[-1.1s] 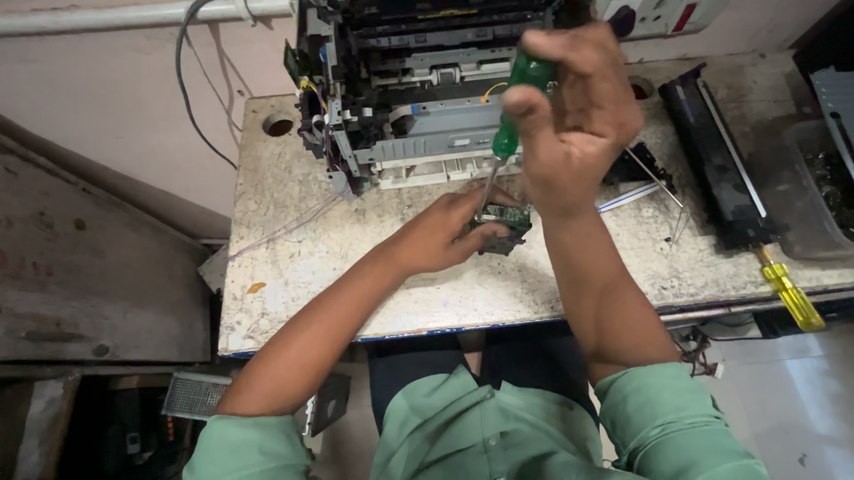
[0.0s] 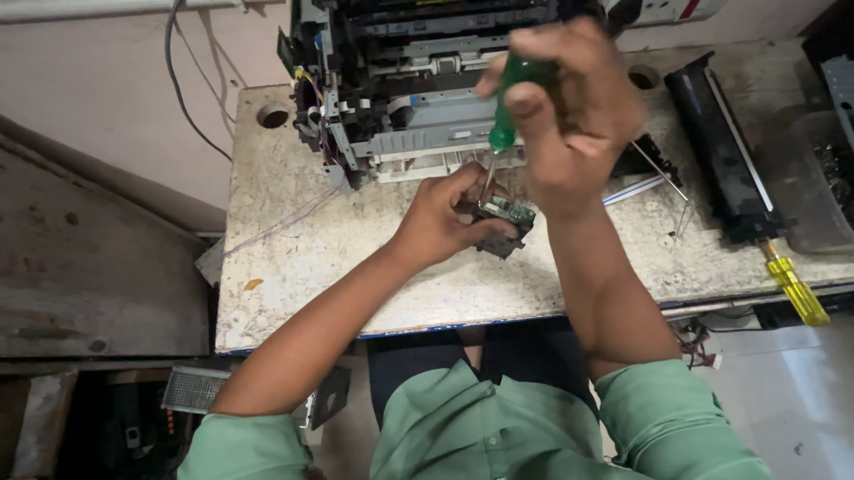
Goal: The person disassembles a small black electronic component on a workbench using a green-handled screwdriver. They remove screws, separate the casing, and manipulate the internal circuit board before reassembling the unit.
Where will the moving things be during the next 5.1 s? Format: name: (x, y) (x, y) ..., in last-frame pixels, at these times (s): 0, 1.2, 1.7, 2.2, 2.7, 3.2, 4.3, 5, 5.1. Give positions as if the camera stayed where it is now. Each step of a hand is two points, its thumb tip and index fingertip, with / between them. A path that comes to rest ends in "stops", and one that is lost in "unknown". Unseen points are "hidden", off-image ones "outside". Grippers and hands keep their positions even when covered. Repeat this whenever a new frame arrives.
green-handled screwdriver: (507, 120) (525, 113) (558, 108) (481, 146) (463, 146) (463, 145) (517, 188) stops
black plastic module with green circuit board: (504, 225) (501, 225) (497, 222) (428, 179) (416, 161) (417, 160) (464, 191) (460, 181) (462, 179)
left hand: (514, 235)/(493, 199) (511, 236)/(492, 201) (499, 226)/(473, 200) (403, 166)/(365, 148) (384, 150)/(346, 133) (386, 150)/(345, 135) (467, 210)/(421, 191) (462, 205)/(413, 193) (463, 205)/(408, 189)
right hand: (518, 100)/(516, 50) (566, 83)/(576, 21) (574, 69)/(584, 36) (486, 134)/(508, 112) (470, 137)/(495, 114) (474, 136)/(503, 107) (510, 209)/(499, 181) (476, 209)/(469, 160) (482, 201)/(473, 156)

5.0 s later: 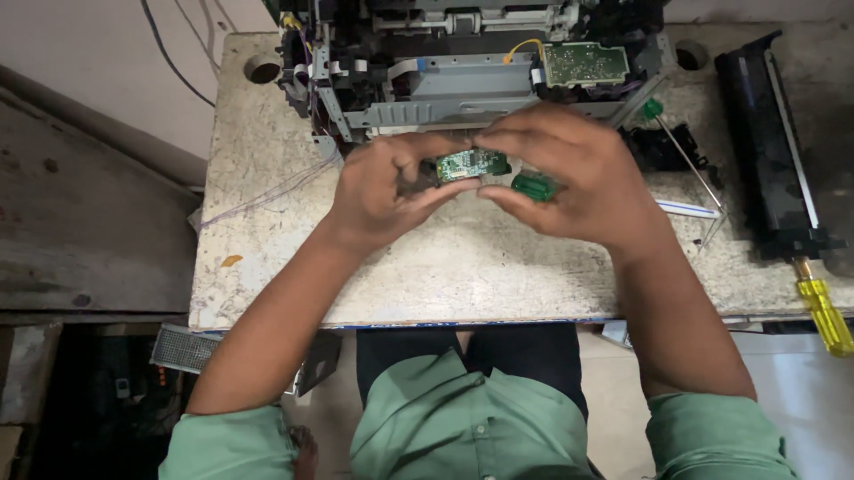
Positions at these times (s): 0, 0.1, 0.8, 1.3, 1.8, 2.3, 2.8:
black plastic module with green circuit board: (470, 164) (471, 162) (471, 173) (472, 171) (497, 149) (519, 144) (528, 147)
left hand: (469, 190)/(415, 173) (470, 190)/(409, 169) (463, 195)/(452, 158) (468, 198)/(459, 160) (464, 182)/(458, 172) (454, 191)/(457, 183) (488, 237)/(458, 124)
right hand: (485, 198)/(482, 141) (492, 189)/(487, 137) (482, 189)/(475, 147) (484, 176)/(481, 147) (484, 181)/(487, 167) (491, 189)/(483, 190) (501, 189)/(494, 176)

